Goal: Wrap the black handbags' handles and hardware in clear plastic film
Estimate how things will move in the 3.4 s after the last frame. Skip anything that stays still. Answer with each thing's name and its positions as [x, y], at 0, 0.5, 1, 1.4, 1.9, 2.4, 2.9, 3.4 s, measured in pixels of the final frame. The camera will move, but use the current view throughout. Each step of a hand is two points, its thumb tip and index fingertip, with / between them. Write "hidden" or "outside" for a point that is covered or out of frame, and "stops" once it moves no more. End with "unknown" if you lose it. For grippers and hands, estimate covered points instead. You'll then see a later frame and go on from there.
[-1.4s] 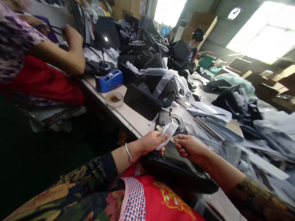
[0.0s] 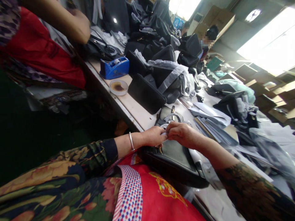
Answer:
right hand: [168, 136]/[170, 141] [168, 135]/[168, 141] [168, 135]/[166, 136] [170, 140]/[166, 133] [169, 139]/[168, 137] [165, 133]/[169, 139] [166, 133]/[167, 139] [167, 139]/[163, 136]

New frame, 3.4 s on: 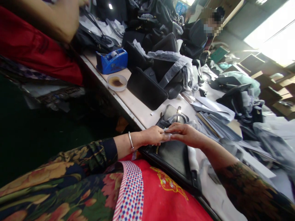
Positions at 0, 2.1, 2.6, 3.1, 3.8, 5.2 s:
white paper wrap: [166, 134] [173, 132] [174, 132] [175, 131] [176, 133] [172, 134]
left hand: [173, 138]/[165, 142] [173, 136]/[165, 141] [176, 136]/[166, 140] [177, 137]/[165, 139] [175, 136]/[166, 141] [167, 137]/[164, 136]
right hand: [169, 137]/[164, 133] [184, 139]/[180, 136] [262, 175]/[258, 179] [240, 175]/[242, 178] [220, 173]/[216, 173] [166, 139]/[170, 142]

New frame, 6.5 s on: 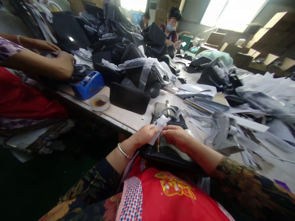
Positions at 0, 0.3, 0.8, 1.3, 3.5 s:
black handbag: [170, 146] [170, 146] [170, 146] [171, 137] [181, 133]
white paper wrap: [159, 128] [156, 127] [153, 131] [157, 124] [163, 122]
long black strap in clear film: [212, 152] [212, 152] [212, 152] [212, 152] [232, 127]
left hand: [160, 129]/[161, 132] [157, 129]/[153, 128] [156, 127]/[152, 133] [163, 126]/[155, 121] [210, 115]/[197, 116]
right hand: [162, 134]/[162, 134] [162, 137]/[157, 132] [200, 127]/[196, 124] [195, 133]/[185, 137] [259, 143]/[242, 144]

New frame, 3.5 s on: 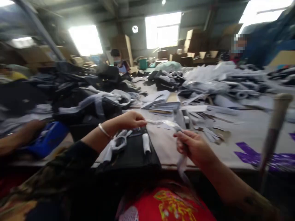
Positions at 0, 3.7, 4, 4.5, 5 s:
long black strap in clear film: [168, 125] [222, 156] [203, 150] [189, 143] [177, 136]
right hand: [177, 133]/[174, 138] [248, 183]/[228, 178] [199, 161]/[201, 164] unknown

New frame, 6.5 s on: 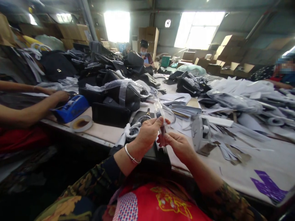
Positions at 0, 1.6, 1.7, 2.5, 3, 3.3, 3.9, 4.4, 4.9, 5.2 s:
long black strap in clear film: [161, 120] [195, 145] [186, 130] [164, 110] [161, 116] [157, 116] [157, 120] [158, 120] [157, 121] [157, 118]
left hand: [165, 116]/[169, 124] [151, 97]/[153, 102] [156, 101]/[157, 106] [172, 122]/[171, 125] [167, 133]/[169, 138] [159, 130]/[159, 135] [160, 139]/[156, 139] [161, 141]/[157, 143] [159, 138]/[158, 141] [158, 137]/[155, 147]

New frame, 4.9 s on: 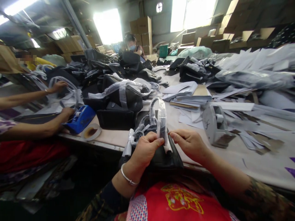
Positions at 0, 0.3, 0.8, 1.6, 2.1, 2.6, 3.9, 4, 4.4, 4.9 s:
long black strap in clear film: [161, 120] [160, 117] [153, 121] [154, 120] [151, 121] [153, 125] [151, 129] [150, 128] [149, 130] [149, 131]
left hand: [165, 139]/[165, 142] [164, 138]/[163, 148] [157, 136]/[159, 141] [161, 144]/[164, 145] [156, 135]/[155, 141] [161, 147]/[165, 146] [154, 129]/[153, 134] [155, 131]/[154, 137] [157, 138]/[156, 145] [147, 124]/[144, 132]
right hand: [171, 134]/[168, 138] [164, 137]/[164, 145] [165, 141]/[162, 146] [159, 133]/[164, 141] [161, 143]/[163, 148] unknown

